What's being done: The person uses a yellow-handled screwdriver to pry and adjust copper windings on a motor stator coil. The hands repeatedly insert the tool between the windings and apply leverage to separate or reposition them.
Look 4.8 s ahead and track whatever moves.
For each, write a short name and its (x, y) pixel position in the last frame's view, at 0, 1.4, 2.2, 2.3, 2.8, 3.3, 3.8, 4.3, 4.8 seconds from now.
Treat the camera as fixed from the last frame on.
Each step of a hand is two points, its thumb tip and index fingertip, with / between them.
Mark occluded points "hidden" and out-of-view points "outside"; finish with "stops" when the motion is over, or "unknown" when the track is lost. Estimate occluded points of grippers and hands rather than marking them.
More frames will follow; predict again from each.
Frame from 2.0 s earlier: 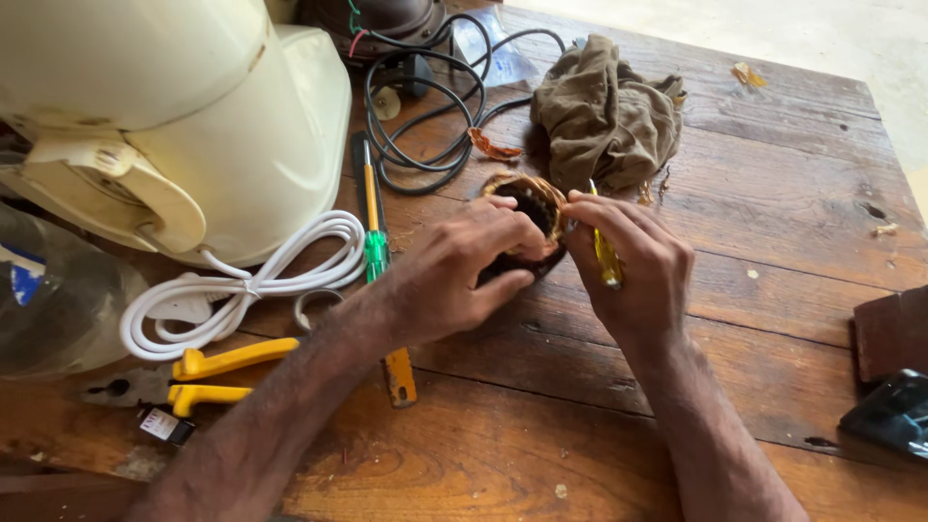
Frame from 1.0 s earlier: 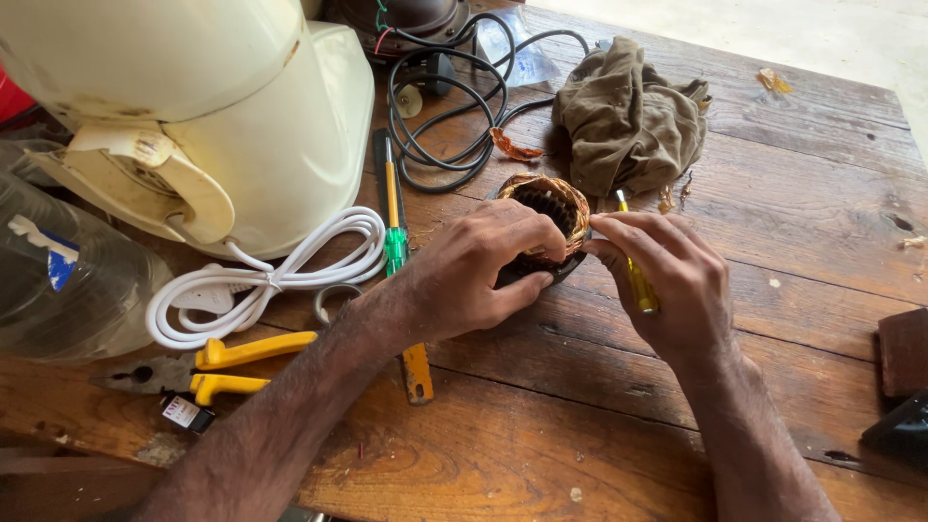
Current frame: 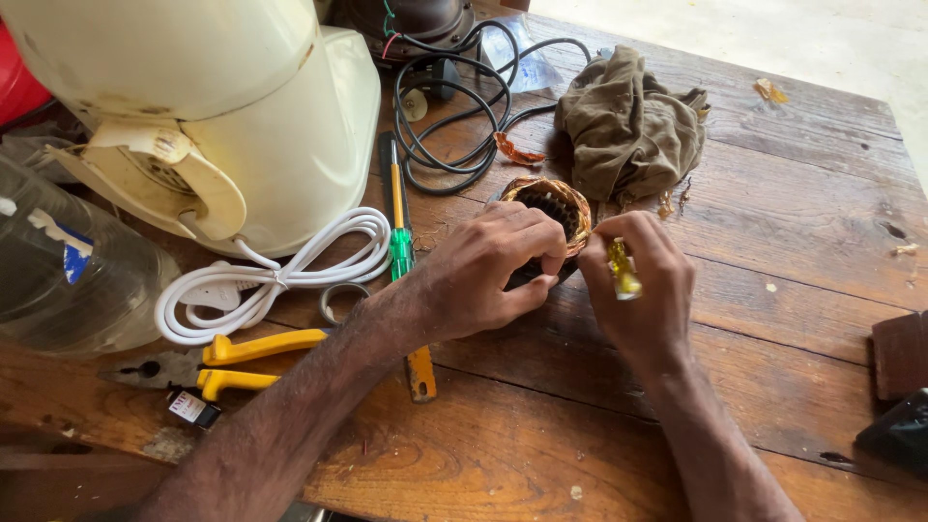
yellow-handled screwdriver: (621, 265) (704, 263) (611, 278) (611, 279) (602, 293) (607, 287) stops
motor stator with copper windings: (545, 223) (544, 221) (531, 230) (532, 231) (521, 223) (530, 217) (538, 214) stops
left hand: (549, 284)/(542, 267) (504, 271)/(533, 247) (551, 281)/(544, 250) (549, 278)/(542, 250) (521, 266)/(518, 238) (538, 262)/(539, 244) (549, 249)/(550, 234) (532, 261)/(540, 237) (548, 250)/(545, 236)
right hand: (596, 239)/(598, 241) (655, 223)/(656, 203) (568, 256)/(574, 214) (569, 259)/(578, 211) (556, 273)/(562, 233) (567, 268)/(571, 225) (573, 267)/(578, 226) stops

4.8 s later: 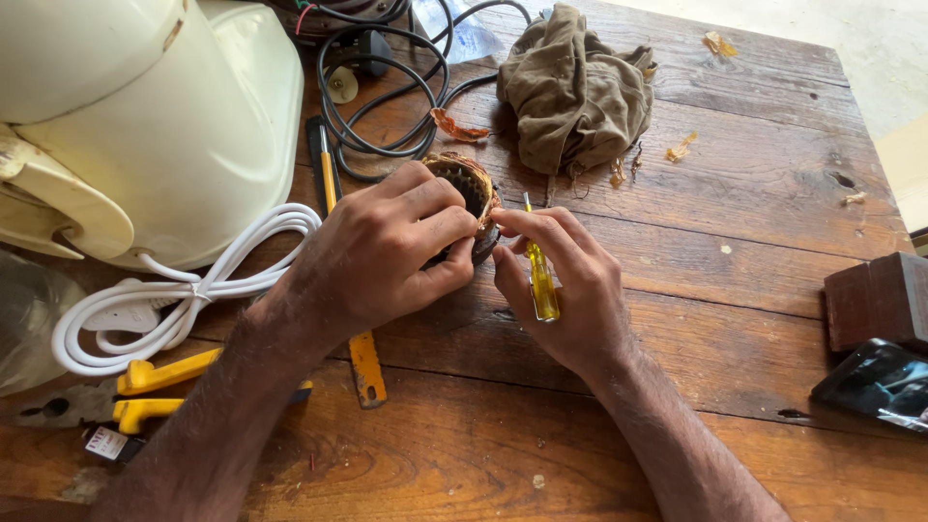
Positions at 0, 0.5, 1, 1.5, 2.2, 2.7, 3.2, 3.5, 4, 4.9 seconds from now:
yellow-handled screwdriver: (539, 274) (539, 274) (537, 274) (532, 273) (535, 275) (533, 277) (536, 278) (540, 276) (546, 276) (629, 231)
left hand: (470, 244)/(466, 229) (457, 254)/(465, 229) (463, 247)/(461, 232) (471, 234)/(467, 219) (458, 226)/(467, 207) (464, 214)/(476, 206) (477, 244)/(469, 224) (487, 235)/(482, 219) (492, 222)/(485, 222) (487, 242)/(461, 183)
right hand: (498, 253)/(498, 211) (500, 253)/(497, 214) (494, 250)/(493, 213) (491, 252)/(491, 214) (496, 252)/(490, 217) (494, 256)/(487, 218) (497, 257)/(488, 212) (504, 254)/(498, 211) (505, 256)/(497, 218) (604, 206)/(620, 176)

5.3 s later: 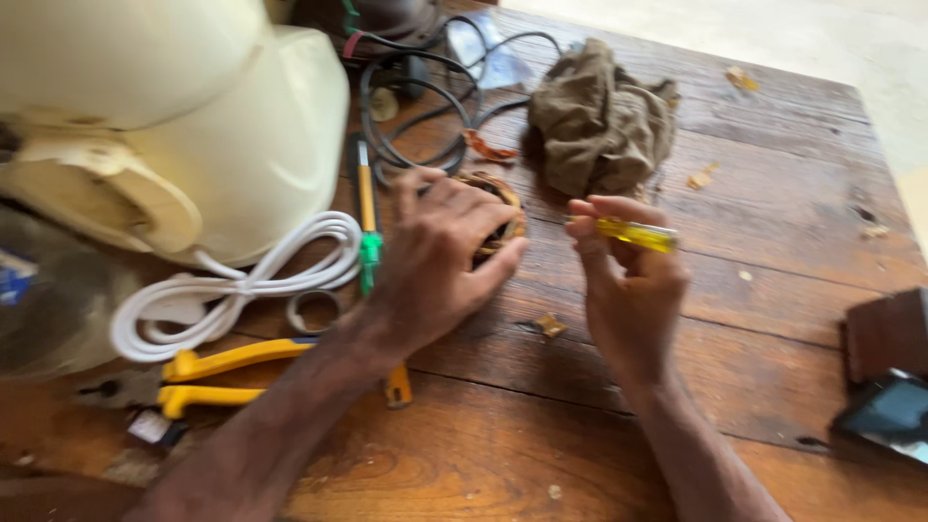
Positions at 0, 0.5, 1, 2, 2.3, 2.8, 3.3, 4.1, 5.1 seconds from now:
yellow-handled screwdriver: (626, 232) (631, 230) (629, 237) (588, 238) (605, 251) hidden hidden (596, 208) (604, 227)
motor stator with copper windings: (484, 218) (494, 216) (490, 217) (474, 212) (475, 215) (542, 267) (542, 252) (512, 253) (497, 236)
left hand: (527, 247)/(515, 213) (504, 264)/(503, 238) (519, 255)/(494, 223) (510, 267)/(445, 160) (511, 271)/(454, 168) (532, 340)/(572, 230) (522, 328)/(566, 225) (526, 322)/(509, 162) (525, 305)/(499, 195)
right hand: (583, 223)/(597, 204) (577, 226)/(601, 202) (578, 229)/(599, 205) (579, 243)/(594, 222) (576, 244)/(589, 220) (602, 225)/(566, 214) (557, 258)/(570, 200) (532, 279)/(564, 231) (603, 249)/(619, 237)

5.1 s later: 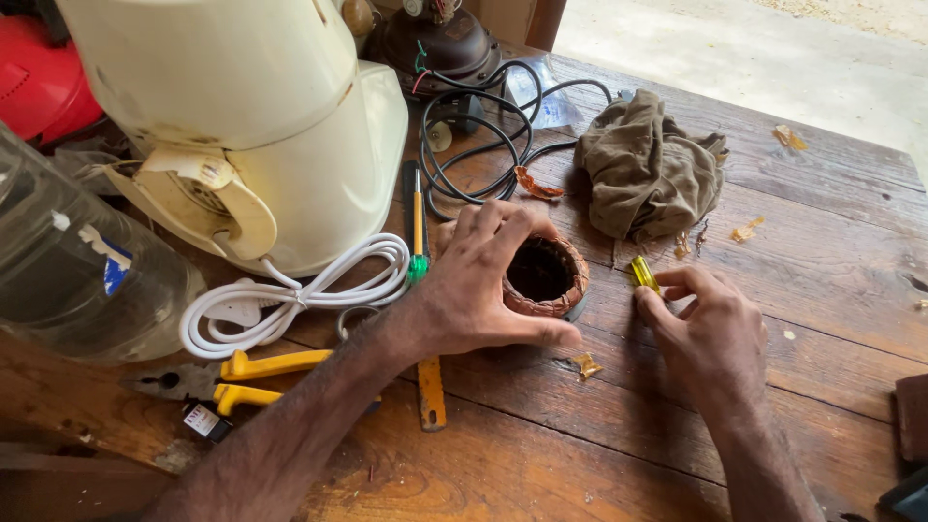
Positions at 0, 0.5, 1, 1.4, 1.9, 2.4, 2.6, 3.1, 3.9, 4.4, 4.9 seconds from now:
yellow-handled screwdriver: (644, 276) (688, 258) (684, 270) (678, 281) (677, 309) (687, 307) (673, 304) (677, 295) (616, 325) (623, 323) (669, 334)
left hand: (567, 347)/(549, 238) (551, 328)/(554, 258) (574, 323)/(562, 269) (568, 321)/(557, 266) (567, 323)/(553, 270) (564, 319)/(560, 269) (564, 318)/(552, 253) (565, 317)/(540, 244) (567, 319)/(554, 254) (562, 324)/(553, 258) (562, 318)/(556, 282)
right hand: (642, 297)/(658, 287) (680, 266)/(712, 212) (679, 260)/(723, 242) (669, 262)/(704, 263) (647, 292)/(689, 286) (661, 286)/(715, 295) (659, 282)/(710, 287) (665, 281)/(704, 276) (576, 305)/(576, 276) (577, 296)/(590, 282) (676, 258)/(694, 253)

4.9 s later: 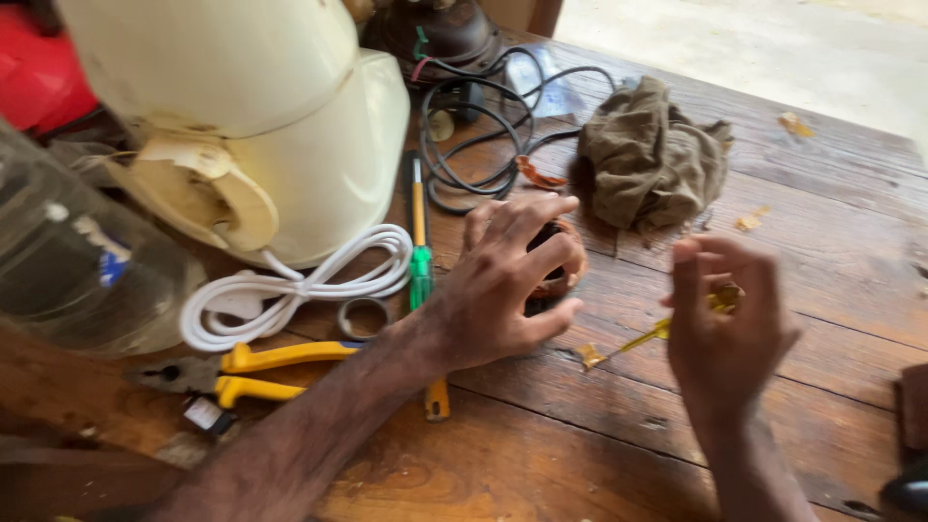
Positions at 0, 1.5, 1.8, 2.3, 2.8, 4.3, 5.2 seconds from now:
yellow-handled screwdriver: (679, 322) (650, 278) (649, 278) (644, 273) (652, 278) (674, 272) (663, 295)
left hand: (571, 307)/(565, 272) (582, 296)/(579, 266) (581, 296)/(578, 255) (580, 288)/(577, 243) (578, 290)/(565, 256) (575, 290)/(569, 252) (582, 304)/(566, 233)
right hand: (686, 246)/(703, 241) (625, 270)/(648, 245) (619, 271)/(643, 246) (614, 268)/(637, 244) (623, 271)/(647, 246) (669, 270)/(693, 250) (659, 291)/(682, 284)

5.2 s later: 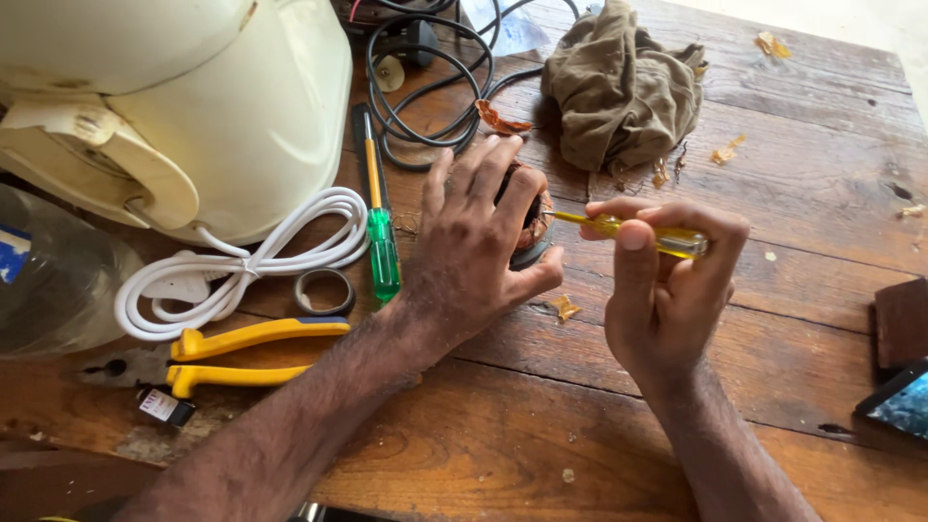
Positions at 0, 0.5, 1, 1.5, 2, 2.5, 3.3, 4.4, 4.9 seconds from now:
yellow-handled screwdriver: (641, 233) (656, 212) (666, 200) (672, 219) (669, 212) (651, 246) (672, 211) (685, 204) (673, 213)
left hand: (557, 255)/(534, 179) (556, 253)/(536, 179) (581, 274)/(543, 166) (519, 173)/(513, 145) (504, 164)/(513, 148) (492, 167)/(502, 139) (488, 179)/(489, 140) stops
right hand: (636, 229)/(661, 220) (659, 195)/(671, 201) (666, 177)/(686, 175) (645, 193)/(703, 179) (659, 190)/(699, 187) (638, 212)/(688, 208) (665, 182)/(711, 162) (671, 177)/(710, 169) (641, 191)/(675, 179)

